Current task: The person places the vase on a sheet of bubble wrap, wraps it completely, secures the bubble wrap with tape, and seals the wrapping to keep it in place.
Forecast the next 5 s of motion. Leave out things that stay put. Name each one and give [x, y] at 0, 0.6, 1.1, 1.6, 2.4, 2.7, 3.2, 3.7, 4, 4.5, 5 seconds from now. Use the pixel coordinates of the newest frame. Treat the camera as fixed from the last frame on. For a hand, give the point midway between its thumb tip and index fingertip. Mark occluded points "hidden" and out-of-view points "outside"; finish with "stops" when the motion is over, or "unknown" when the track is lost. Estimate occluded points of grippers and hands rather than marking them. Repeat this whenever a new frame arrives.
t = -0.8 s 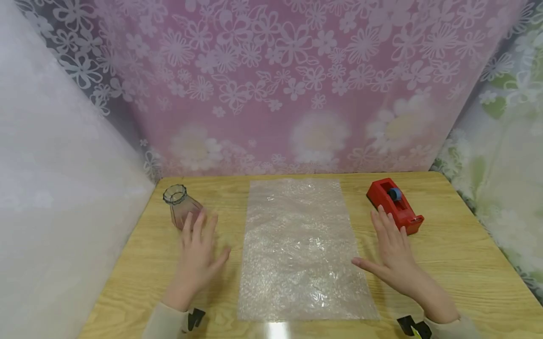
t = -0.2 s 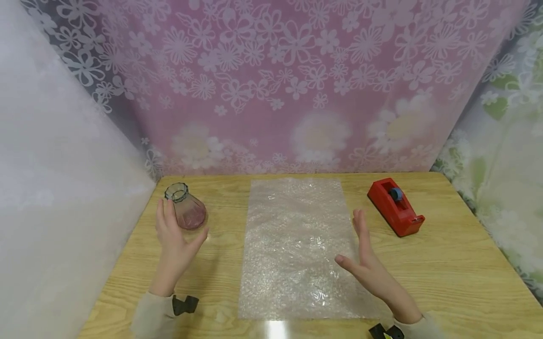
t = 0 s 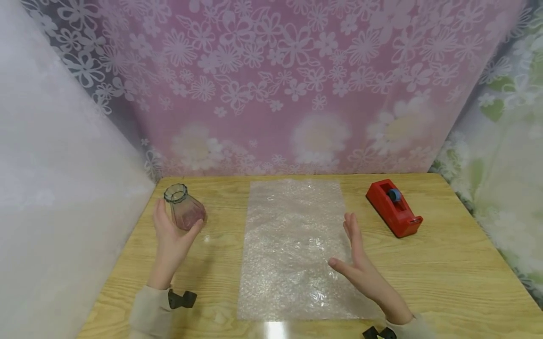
pink and blue glass vase: [186, 208] [186, 208] [188, 210] [189, 211] [205, 213] [221, 217] [246, 234] [265, 245] [273, 251] [286, 257] [296, 271]
bubble wrap sheet: [300, 246] [300, 246] [300, 245] [296, 238] stops
left hand: [189, 209] [183, 202] [184, 196] [187, 193] [201, 193] [216, 196] [239, 210] [252, 222] [259, 228] [269, 236] [275, 260]
right hand: [346, 235] [325, 236] [316, 233] [306, 229] [297, 231] [295, 233] [287, 241] [290, 247] [290, 253] [305, 258] [316, 266]

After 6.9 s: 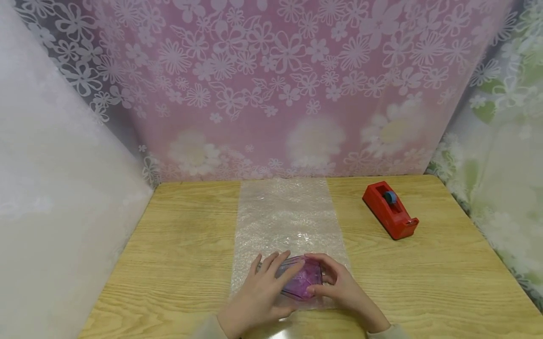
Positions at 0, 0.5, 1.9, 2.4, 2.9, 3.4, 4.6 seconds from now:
right hand: [313, 270] [314, 268] [315, 285] [314, 279] [313, 279] [314, 279] [315, 287]

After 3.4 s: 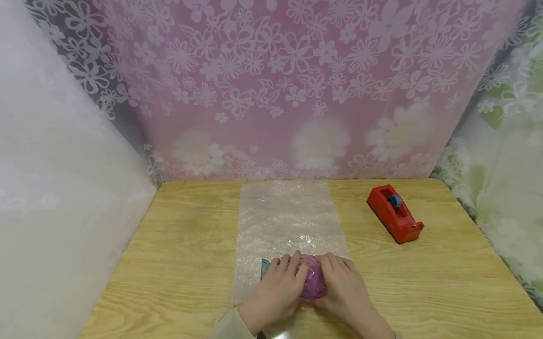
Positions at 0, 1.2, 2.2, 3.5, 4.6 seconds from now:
pink and blue glass vase: [295, 276] [295, 285] [302, 290] [299, 286] [300, 284]
bubble wrap sheet: [289, 244] [290, 251] [296, 258] stops
left hand: [308, 278] [308, 288] [314, 293] [318, 289] [323, 281]
right hand: [318, 281] [319, 289] [325, 300] [325, 292] [328, 282]

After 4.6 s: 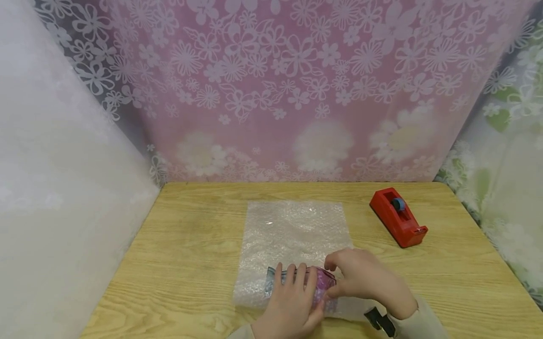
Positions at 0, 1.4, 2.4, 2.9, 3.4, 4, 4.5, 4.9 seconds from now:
left hand: [325, 284] [320, 278] [318, 271] [321, 272] [321, 271] [318, 271] [315, 285] [315, 289]

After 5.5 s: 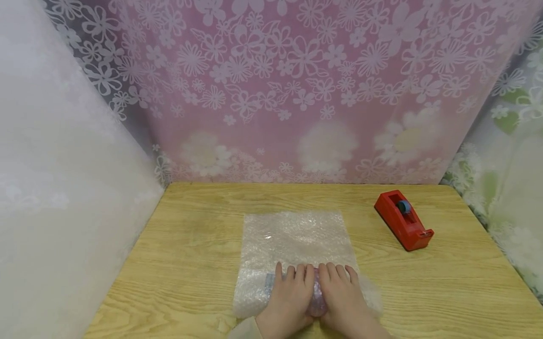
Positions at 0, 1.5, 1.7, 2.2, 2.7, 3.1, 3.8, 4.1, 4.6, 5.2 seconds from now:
bubble wrap sheet: [298, 266] [297, 269] [297, 270] [298, 269] [298, 269] [298, 269] [298, 267] [298, 268] [298, 273] [301, 277]
left hand: [317, 292] [316, 278] [317, 283] [316, 291] [315, 286] [314, 276] [317, 271] [317, 276] [319, 290] [317, 297]

